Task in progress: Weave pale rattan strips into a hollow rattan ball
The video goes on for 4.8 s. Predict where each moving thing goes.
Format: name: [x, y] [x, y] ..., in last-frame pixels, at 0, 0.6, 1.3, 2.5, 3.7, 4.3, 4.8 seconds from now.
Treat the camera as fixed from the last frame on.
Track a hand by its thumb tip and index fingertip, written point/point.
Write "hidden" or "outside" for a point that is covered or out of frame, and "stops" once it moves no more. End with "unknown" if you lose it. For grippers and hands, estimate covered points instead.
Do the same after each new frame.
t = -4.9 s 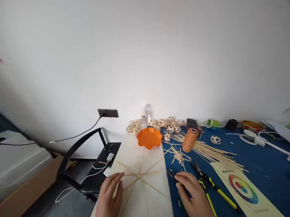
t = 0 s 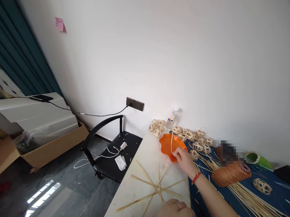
pale rattan strip: [172, 143] [172, 144] [171, 146] [175, 160] [174, 156] [173, 150] [173, 152]
right hand: [175, 153]/[176, 157] [174, 151]/[174, 155] [175, 152]/[175, 156] [175, 145]/[174, 143] [173, 145]/[173, 143] [175, 147]/[175, 151] [178, 158]/[179, 162]

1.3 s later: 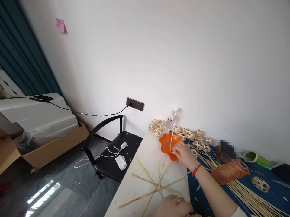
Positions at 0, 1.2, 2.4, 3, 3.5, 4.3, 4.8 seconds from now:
pale rattan strip: [171, 145] [175, 159] [174, 155] [172, 150] [173, 151] [173, 147] [173, 143]
left hand: outside/[196, 214] outside outside/[202, 216] outside/[201, 216] outside stops
right hand: [175, 151]/[174, 155] [175, 144]/[174, 142] [173, 144]/[173, 142] [175, 146]/[175, 150] [178, 157]/[179, 161] [172, 153]/[172, 150] [171, 148]/[171, 143]

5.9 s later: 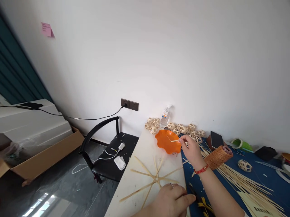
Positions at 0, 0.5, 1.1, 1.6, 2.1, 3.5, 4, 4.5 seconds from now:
pale rattan strip: [174, 141] [177, 139] [174, 143] [173, 148] [179, 149] [170, 142] [168, 142] [171, 140]
right hand: [180, 139]/[181, 141] [190, 139]/[192, 139] [189, 147]/[190, 150] [184, 154]/[185, 159] [196, 158]/[195, 156] [199, 160]/[197, 155] [198, 160]/[197, 155] [196, 160]/[194, 155]

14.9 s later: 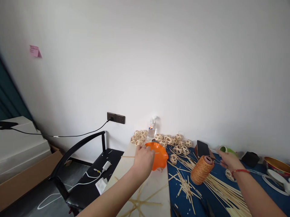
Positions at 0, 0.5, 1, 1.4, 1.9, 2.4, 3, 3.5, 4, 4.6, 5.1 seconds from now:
pale rattan strip: [140, 155] [136, 159] [138, 160] [138, 160] [139, 161] [140, 160] [143, 166] [157, 187] [162, 189] [160, 188] [160, 188]
left hand: [147, 159]/[150, 159] [140, 163]/[147, 162] [141, 162]/[147, 163] [142, 162]/[148, 163] [143, 162]/[149, 163] [143, 163]/[149, 164] [150, 161]/[157, 162] [161, 184]/[162, 179] [157, 198]/[162, 203] [157, 204]/[158, 201] outside/[155, 209]

